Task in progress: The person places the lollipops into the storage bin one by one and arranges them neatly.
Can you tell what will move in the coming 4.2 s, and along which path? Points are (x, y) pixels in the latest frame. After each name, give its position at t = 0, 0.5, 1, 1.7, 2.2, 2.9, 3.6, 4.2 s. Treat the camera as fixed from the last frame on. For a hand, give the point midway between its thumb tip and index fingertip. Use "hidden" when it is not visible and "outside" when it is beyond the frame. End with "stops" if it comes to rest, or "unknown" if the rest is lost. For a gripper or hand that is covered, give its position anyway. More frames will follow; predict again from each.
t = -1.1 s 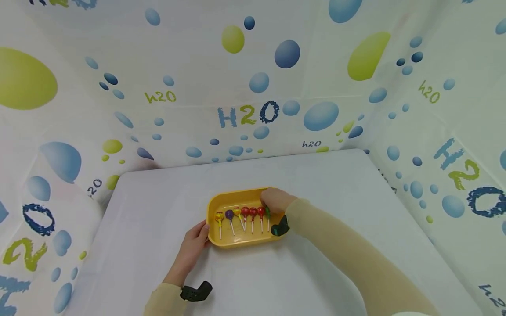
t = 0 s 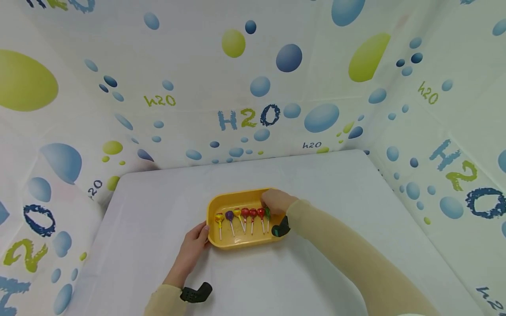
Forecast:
green and pink lollipop: (320, 225) (320, 225) (320, 225) (317, 226) (317, 224) (279, 195) (276, 215) hidden
right hand: (262, 211) (260, 202) (307, 188) (308, 223) (308, 222) (272, 195) (265, 204) (263, 206)

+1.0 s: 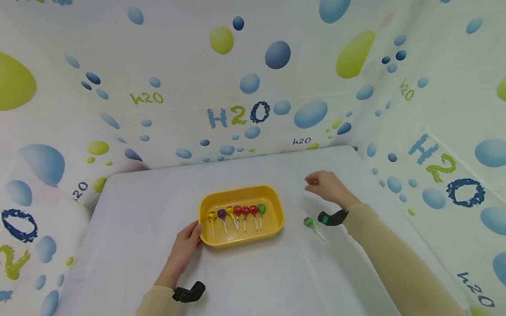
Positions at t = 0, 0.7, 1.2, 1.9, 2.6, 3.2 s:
green and pink lollipop: (310, 223) (309, 222) (308, 221) (271, 193) (267, 213) hidden
right hand: (298, 185) (300, 220) (300, 218) (264, 193) (257, 203) (255, 204)

